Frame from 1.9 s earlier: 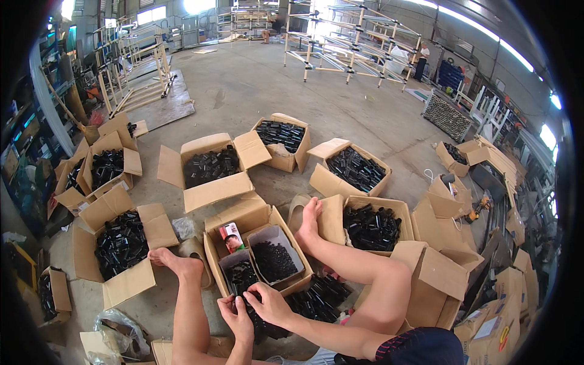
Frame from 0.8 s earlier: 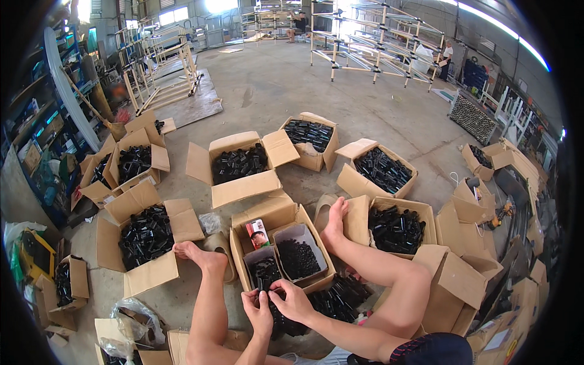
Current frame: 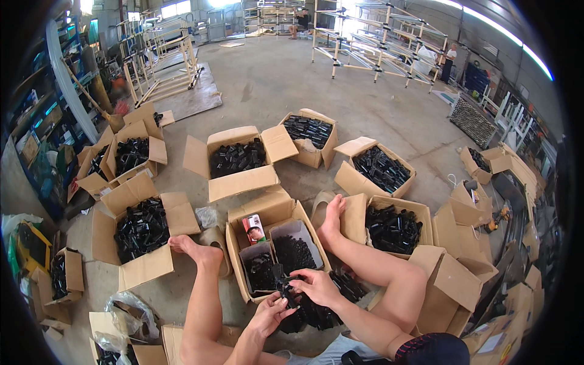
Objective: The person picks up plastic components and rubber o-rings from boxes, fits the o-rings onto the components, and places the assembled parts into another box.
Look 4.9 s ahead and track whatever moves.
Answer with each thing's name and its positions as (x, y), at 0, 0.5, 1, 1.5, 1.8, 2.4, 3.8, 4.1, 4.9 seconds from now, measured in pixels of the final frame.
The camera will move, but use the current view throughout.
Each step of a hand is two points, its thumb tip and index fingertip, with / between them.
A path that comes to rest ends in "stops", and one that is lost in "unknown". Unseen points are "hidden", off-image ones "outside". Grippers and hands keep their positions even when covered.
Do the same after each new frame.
black multi-way pipe joint: (284, 285) (289, 286) (283, 281) (286, 281) (286, 281) (233, 287) (237, 284) (242, 283) (259, 282)
left hand: (286, 299)/(286, 289) (285, 298)/(290, 290) (289, 298)/(292, 290) (292, 300)/(292, 291) (291, 300)/(292, 293) (229, 305)/(224, 294) (234, 306)/(228, 296) (238, 305)/(232, 295) (250, 300)/(245, 291)
right hand: (292, 283)/(292, 275) (295, 281)/(296, 270) (296, 282)/(297, 271) (297, 281)/(298, 268) (297, 281)/(298, 269) (297, 246)/(296, 241) (266, 254)/(269, 255) (267, 254)/(271, 257) (270, 250)/(269, 250)

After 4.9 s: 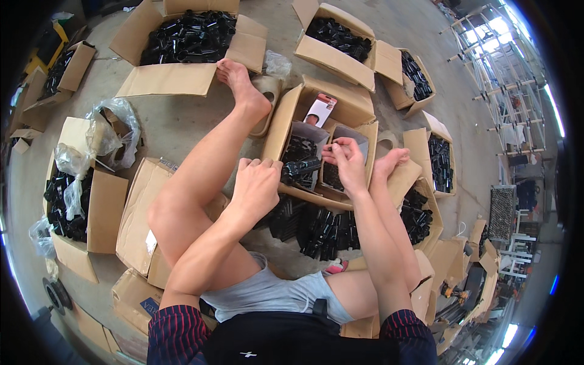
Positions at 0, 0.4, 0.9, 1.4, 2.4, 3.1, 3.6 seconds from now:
black multi-way pipe joint: (299, 169) (290, 167) (287, 171) (289, 169) (322, 159) stops
left hand: (275, 182)/(277, 168) (278, 181)/(280, 155) (278, 181)/(281, 155) (279, 179)/(282, 158) (304, 173)/(300, 160) (305, 176)/(300, 165) (310, 180)/(305, 171)
right hand: (333, 144)/(331, 143) (302, 166)/(299, 157) (292, 170)/(292, 165) (300, 164)/(300, 157) (329, 178)/(330, 154) (330, 180)/(328, 158) (324, 174)/(330, 156)

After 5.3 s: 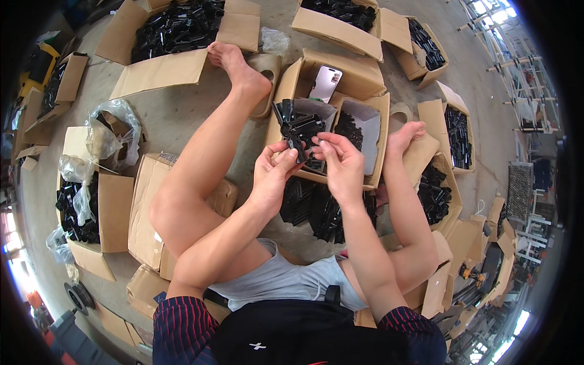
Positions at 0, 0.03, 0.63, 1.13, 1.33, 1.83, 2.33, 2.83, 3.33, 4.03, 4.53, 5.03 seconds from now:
black multi-way pipe joint: (297, 128) (295, 128) (296, 126) (297, 125) (299, 125) (302, 126) (302, 130) (307, 133) (312, 131) (311, 133) (302, 134) (323, 150)
left hand: (293, 150)/(289, 144) (293, 150)/(288, 143) (297, 151)/(288, 142) (298, 151)/(290, 143) (300, 153)/(292, 143) (302, 154)/(292, 143) (301, 156)/(293, 146) (306, 161)/(297, 149) (309, 158)/(300, 147) (309, 157)/(300, 147) (298, 162)/(291, 150) (319, 171)/(315, 159)
right hand: (323, 142)/(318, 136) (319, 142)/(315, 137) (306, 143)/(308, 141) (309, 143)/(311, 138) (310, 142)/(311, 140) (307, 142)/(311, 144) (309, 146)/(315, 145) (313, 151)/(314, 148) (318, 147)/(319, 145) (319, 148)/(318, 147) (310, 152)/(310, 153) (320, 198)/(316, 196)

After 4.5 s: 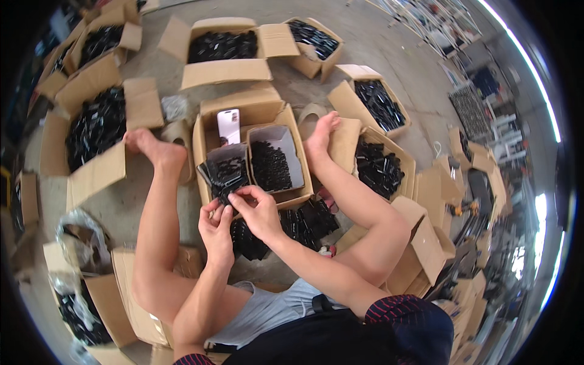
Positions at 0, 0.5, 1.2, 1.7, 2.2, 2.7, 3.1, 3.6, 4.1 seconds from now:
black multi-way pipe joint: (222, 183) (245, 188) hidden hidden hidden hidden hidden hidden hidden
black pipe joint half: hidden hidden hidden hidden hidden hidden (254, 234) (272, 225) (268, 218)
black pipe joint half: hidden hidden hidden hidden hidden hidden (272, 239) (282, 214) (282, 209)
left hand: (229, 208)/(220, 200) (249, 208)/(242, 200) (258, 180)/(258, 180) (234, 222)/(231, 227) (237, 250)/(236, 239) (233, 254)/(233, 245) (259, 250)/(247, 241) (273, 226)/(277, 215) (265, 222)/(266, 215)
right hand: (234, 196)/(236, 196) (264, 230)/(262, 229) (321, 253)/(314, 257) (270, 231)/(276, 219) (270, 230)/(275, 222) (271, 228)/(277, 218) (275, 249)/(276, 230) (292, 208)/(292, 203) (290, 208)/(292, 203)

